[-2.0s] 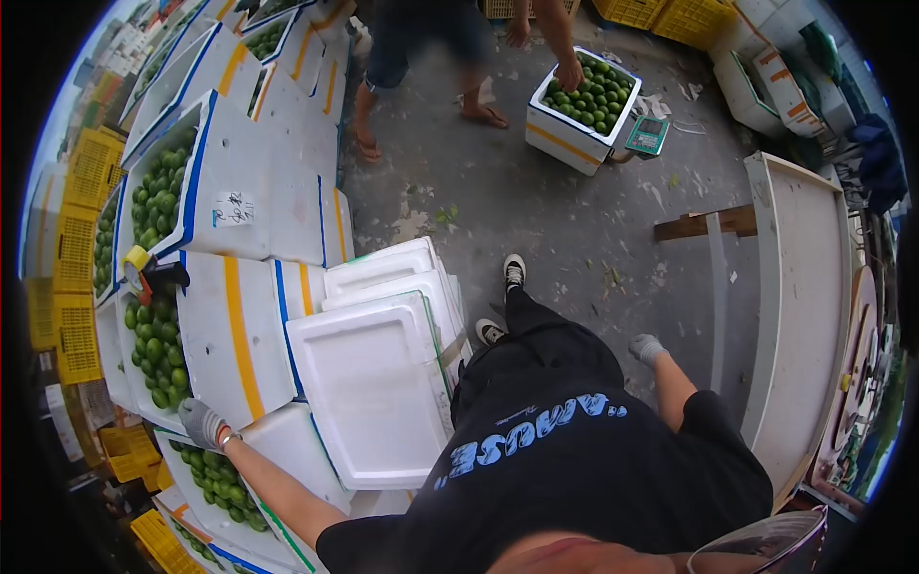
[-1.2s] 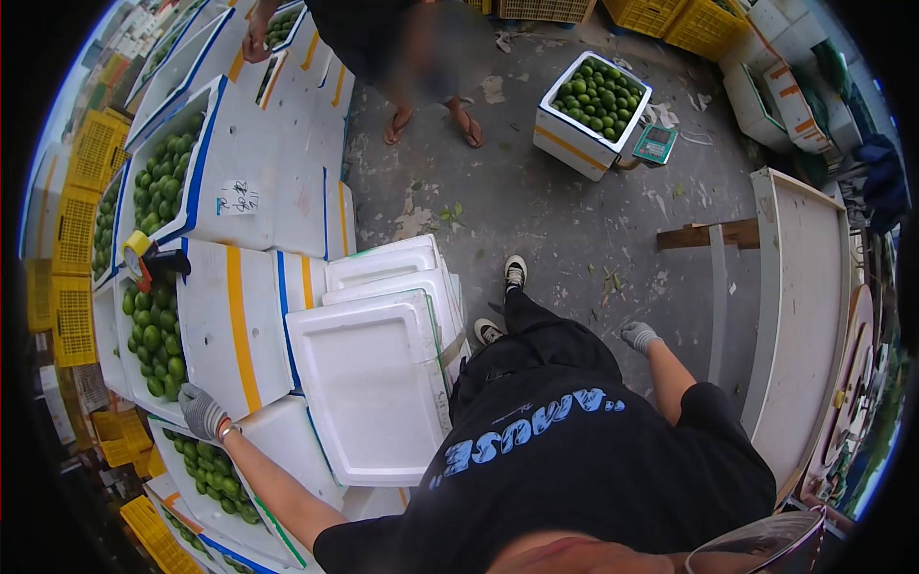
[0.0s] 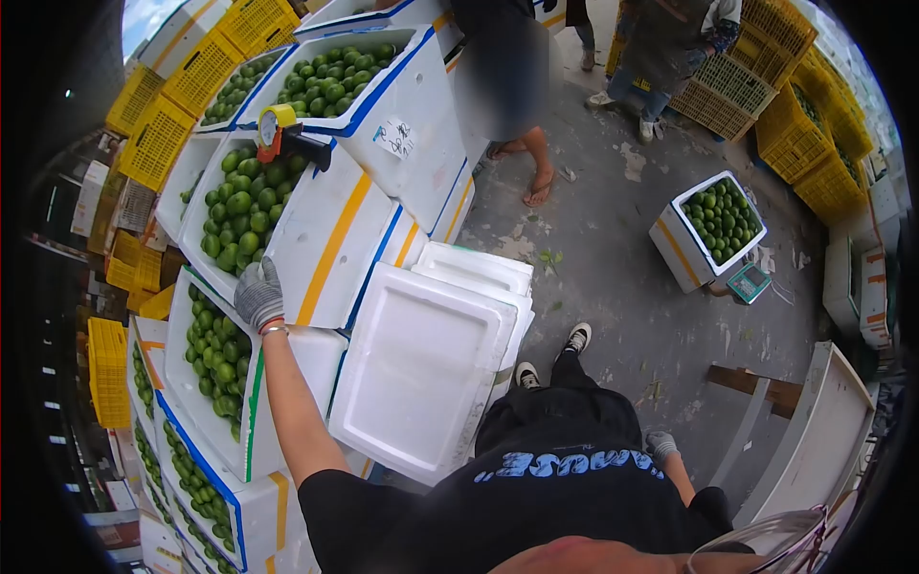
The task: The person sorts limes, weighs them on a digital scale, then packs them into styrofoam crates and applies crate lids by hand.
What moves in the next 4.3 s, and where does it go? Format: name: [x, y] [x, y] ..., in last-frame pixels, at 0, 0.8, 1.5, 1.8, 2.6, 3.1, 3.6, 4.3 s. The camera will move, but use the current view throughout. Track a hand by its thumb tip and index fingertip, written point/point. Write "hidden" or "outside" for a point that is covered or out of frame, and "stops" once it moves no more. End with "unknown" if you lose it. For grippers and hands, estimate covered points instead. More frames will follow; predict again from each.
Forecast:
left hand: [266, 260]/[258, 268] [258, 262]/[257, 270] [256, 252]/[245, 254] [282, 190]/[266, 199] [283, 189]/[268, 189] [283, 189]/[276, 194] [277, 198]/[272, 213] [279, 195]/[275, 214]
right hand: [648, 437]/[644, 438] [653, 428]/[650, 429] [668, 410]/[668, 418] [696, 322]/[693, 325] [661, 270]/[658, 273] [651, 240]/[649, 243] [667, 282]/[668, 289] [670, 313]/[668, 316]

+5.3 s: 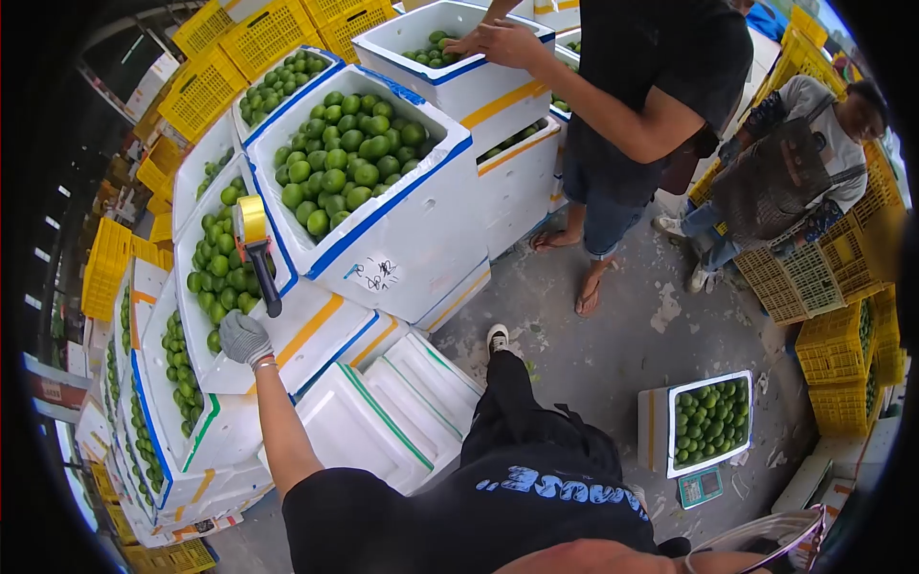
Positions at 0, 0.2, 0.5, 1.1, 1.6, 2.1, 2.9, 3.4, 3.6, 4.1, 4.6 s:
left hand: [240, 315]/[237, 314] [239, 312]/[235, 308] [236, 310]/[233, 305] [306, 156]/[302, 148] [376, 179]/[370, 162] [388, 184]/[384, 181] [381, 178]/[378, 178] [380, 179]/[376, 179] [388, 181]/[385, 177] [396, 181]/[394, 184] [423, 166]/[403, 170]
right hand: [620, 488]/[617, 488] [623, 433]/[622, 435] [522, 206]/[518, 193] [383, 164]/[392, 161] [394, 167]/[403, 159] [393, 180]/[402, 178] [388, 163]/[393, 160] [395, 167]/[390, 157] [471, 204]/[463, 183] [556, 443]/[557, 445] [576, 434]/[573, 434]

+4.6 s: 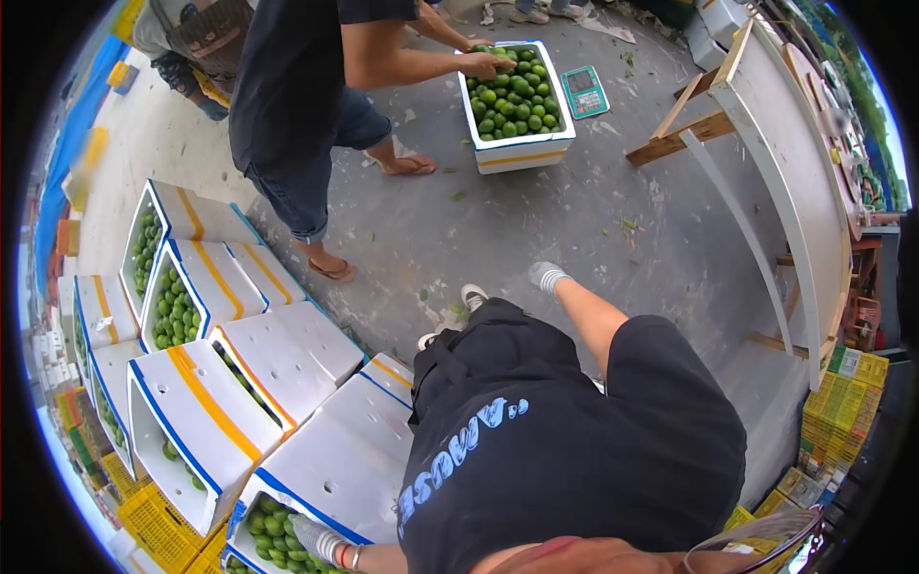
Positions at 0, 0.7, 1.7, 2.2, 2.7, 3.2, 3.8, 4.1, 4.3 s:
left hand: [299, 511]/[308, 518] [287, 492]/[295, 503] [288, 487]/[295, 497] [285, 473]/[290, 485] [293, 470]/[297, 488] [296, 478]/[283, 496] [291, 478]/[305, 505] [298, 476]/[283, 492] [293, 477]/[305, 503]
right hand: [531, 276]/[531, 275] [555, 296]/[555, 296] [554, 297]/[554, 296] [554, 292]/[552, 292] [600, 292]/[600, 294] [611, 260]/[609, 260] stops

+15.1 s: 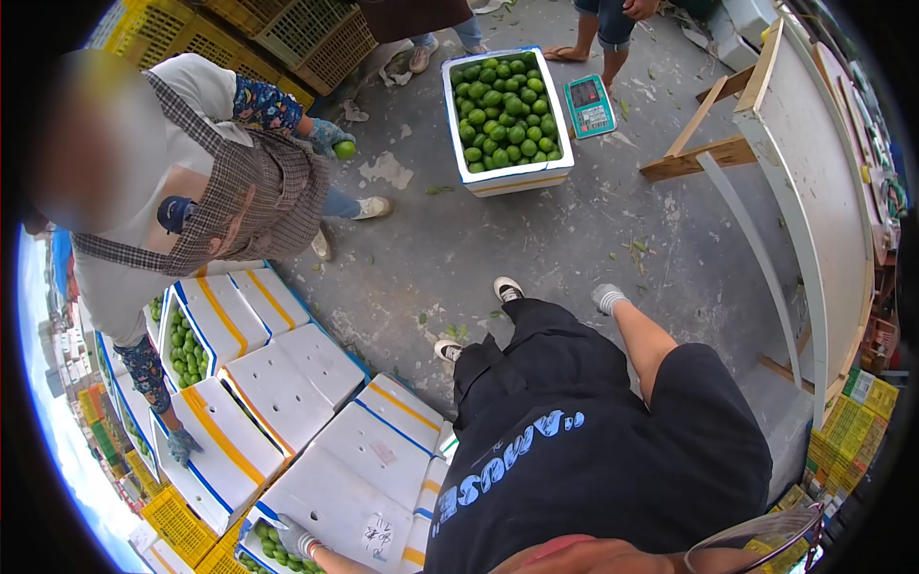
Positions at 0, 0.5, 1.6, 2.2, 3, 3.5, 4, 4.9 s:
left hand: [280, 514]/[282, 524] [279, 515]/[283, 525] [278, 517]/[276, 525] [281, 530]/[271, 537] [456, 295]/[451, 297] [448, 296]/[443, 296] [445, 242]/[441, 240] [487, 167]/[472, 171]
right hand: [597, 299]/[600, 301] [597, 302]/[600, 303] [570, 302]/[573, 297] [563, 246]/[560, 238] [472, 91]/[470, 81] [486, 121]/[478, 115] [552, 158]/[572, 150] [558, 163]/[563, 162]

